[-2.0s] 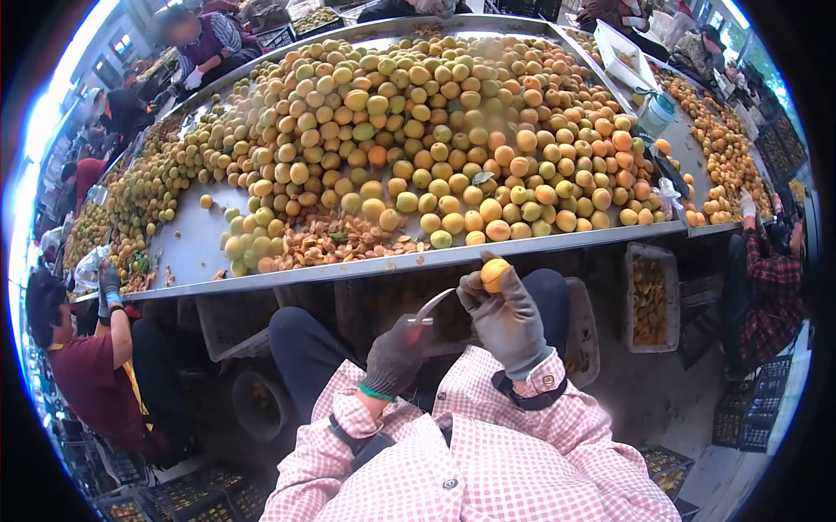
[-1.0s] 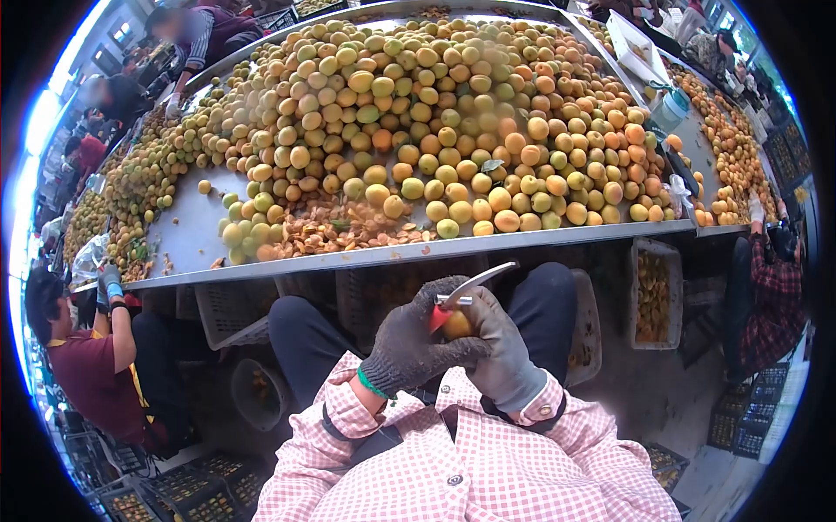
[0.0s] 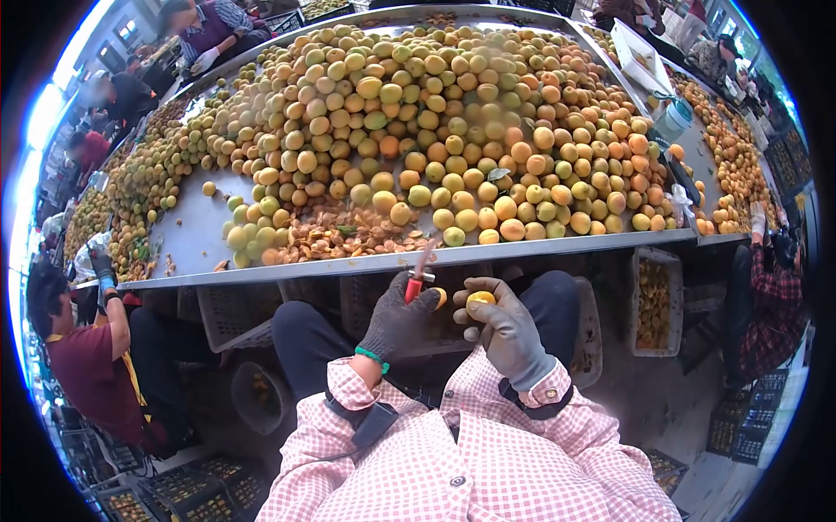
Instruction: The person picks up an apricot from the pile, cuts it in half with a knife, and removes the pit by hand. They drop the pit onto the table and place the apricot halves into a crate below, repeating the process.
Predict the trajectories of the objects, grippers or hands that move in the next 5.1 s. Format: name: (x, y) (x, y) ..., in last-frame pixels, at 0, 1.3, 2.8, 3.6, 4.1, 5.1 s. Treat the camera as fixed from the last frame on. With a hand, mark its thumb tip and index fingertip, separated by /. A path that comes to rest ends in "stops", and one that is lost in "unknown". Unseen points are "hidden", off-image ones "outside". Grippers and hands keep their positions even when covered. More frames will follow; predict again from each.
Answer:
curved knife with red handle: (417, 278) (368, 288) (364, 310) (371, 319) (354, 315) (395, 289)
yellow-orange apricot: (479, 301) (452, 347) (462, 346) (464, 343) (462, 349) (461, 360)
left hand: (431, 294)/(425, 281) (370, 267)/(398, 259) (400, 296)/(411, 299) (400, 311)/(425, 307) (384, 306)/(400, 310) (436, 286)/(449, 292)
right hand: (478, 298)/(470, 287) (440, 357)/(435, 334) (450, 351)/(449, 328) (451, 348)/(447, 323) (451, 354)/(449, 324) (452, 373)/(448, 333)

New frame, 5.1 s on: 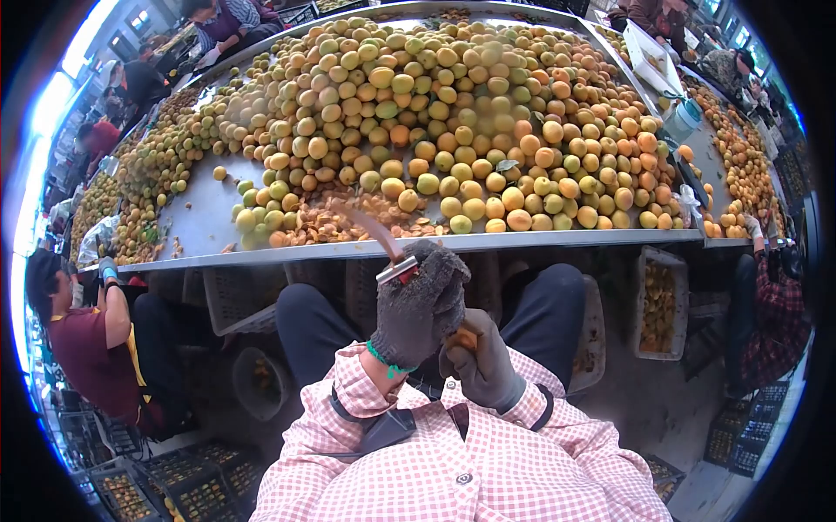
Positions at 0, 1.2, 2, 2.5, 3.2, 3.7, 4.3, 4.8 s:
curved knife with red handle: (398, 264) (400, 290) (385, 289) (399, 315) (391, 266) (305, 242) (308, 261) (307, 261)
yellow-orange apricot: (462, 341) (464, 347) (474, 344) (471, 352) (464, 338) (414, 264) (407, 289) hidden
left hand: (439, 262)/(452, 269) (438, 293)/(448, 289) (412, 293)/(419, 300) (443, 310)/(443, 303) (426, 263)/(439, 270) (323, 233)/(341, 242) (314, 252)/(327, 262) (319, 253)/(326, 265)
right hand: (453, 354)/(450, 313) (444, 360)/(439, 335) (457, 354)/(455, 334) (454, 366)/(451, 344) (443, 350)/(448, 320) (410, 242)/(405, 265) (396, 265)/(396, 289) (364, 247)/(361, 250)

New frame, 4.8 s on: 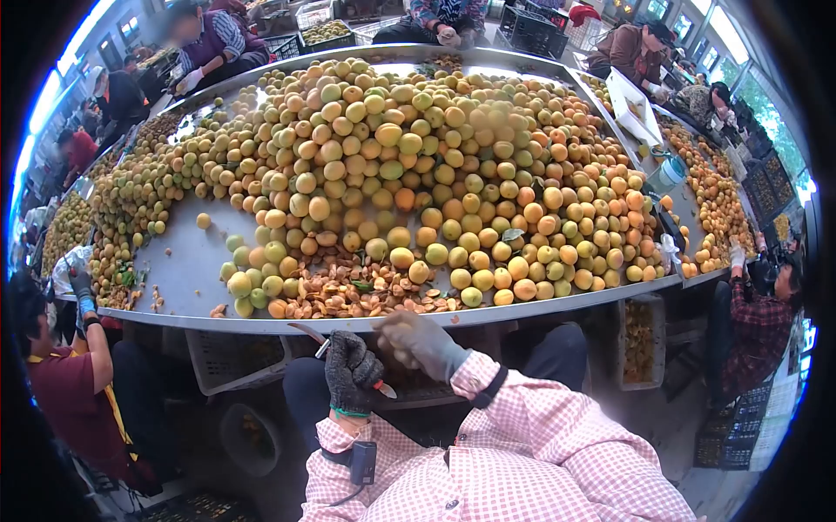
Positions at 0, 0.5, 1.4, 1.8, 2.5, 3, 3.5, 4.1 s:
curved knife with red handle: (328, 345) (360, 340) (464, 376) (476, 387) (486, 378) (483, 399) (469, 407) (482, 371)
yellow apricot: (482, 279) (483, 280) (480, 355) (492, 394) (501, 384) (504, 397) (492, 403) (514, 363)
left hand: (340, 335)/(350, 348) (381, 334)/(389, 347) (472, 402)/(471, 385) (472, 409)/(469, 388) (496, 414)/(487, 387) (486, 421)/(479, 399) (482, 431)/(479, 409) (489, 394)/(485, 363)
right hand: (387, 329)/(380, 329) (476, 296)/(481, 281) (481, 368)/(475, 344) (491, 415)/(488, 382) (504, 390)/(499, 376) (506, 414)/(499, 384) (484, 421)/(494, 389) (534, 375)/(519, 344)

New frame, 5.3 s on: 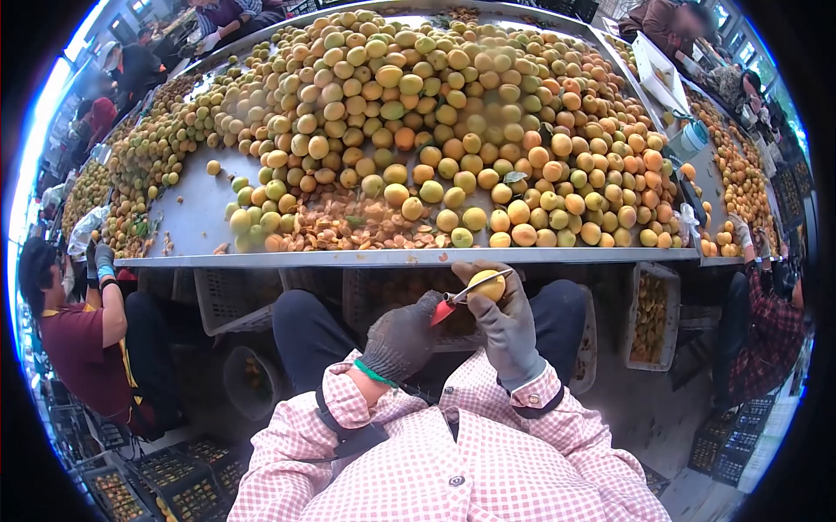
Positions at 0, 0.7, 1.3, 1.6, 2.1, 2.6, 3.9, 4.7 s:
curved knife with red handle: (451, 303) (432, 307) (455, 329) (451, 329) (451, 315) (471, 325) (479, 315) (463, 331)
yellow apricot: (487, 286) (493, 292) (512, 309) (509, 315) (500, 308) (510, 308) (522, 301) (517, 324)
left hand: (438, 322)/(440, 304) (441, 325)/(436, 308) (450, 346)/(456, 312) (435, 339)/(449, 313) (444, 322)/(453, 303) (484, 345)/(476, 304) (487, 331)/(482, 303) (467, 347)/(468, 327)
right hand: (478, 293)/(474, 264) (496, 302)/(502, 260) (487, 326)/(499, 286) (482, 331)/(495, 295) (473, 311)/(491, 287) (480, 311)/(494, 293) (501, 286)/(508, 281) (486, 329)/(499, 306)

